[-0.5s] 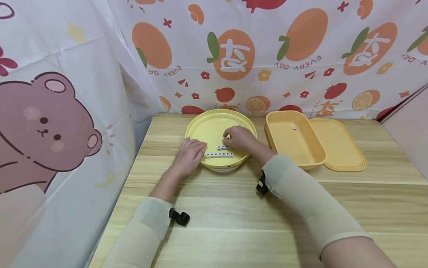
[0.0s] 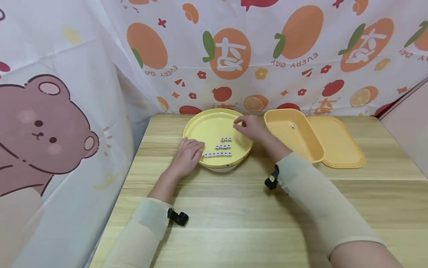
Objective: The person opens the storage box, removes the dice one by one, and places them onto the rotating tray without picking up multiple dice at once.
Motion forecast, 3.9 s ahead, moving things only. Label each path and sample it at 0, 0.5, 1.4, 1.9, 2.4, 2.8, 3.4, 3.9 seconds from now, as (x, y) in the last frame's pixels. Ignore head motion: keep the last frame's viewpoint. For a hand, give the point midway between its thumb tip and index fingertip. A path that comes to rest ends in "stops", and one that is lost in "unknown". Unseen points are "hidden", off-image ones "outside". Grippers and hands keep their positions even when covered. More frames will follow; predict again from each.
small white die: (293, 126) (291, 126) (287, 127) (277, 127) (257, 122) (235, 127) (232, 129) (230, 130)
right hand: (224, 125) (284, 125) (274, 131) (266, 129) (244, 123) (222, 129) (218, 132) (228, 122)

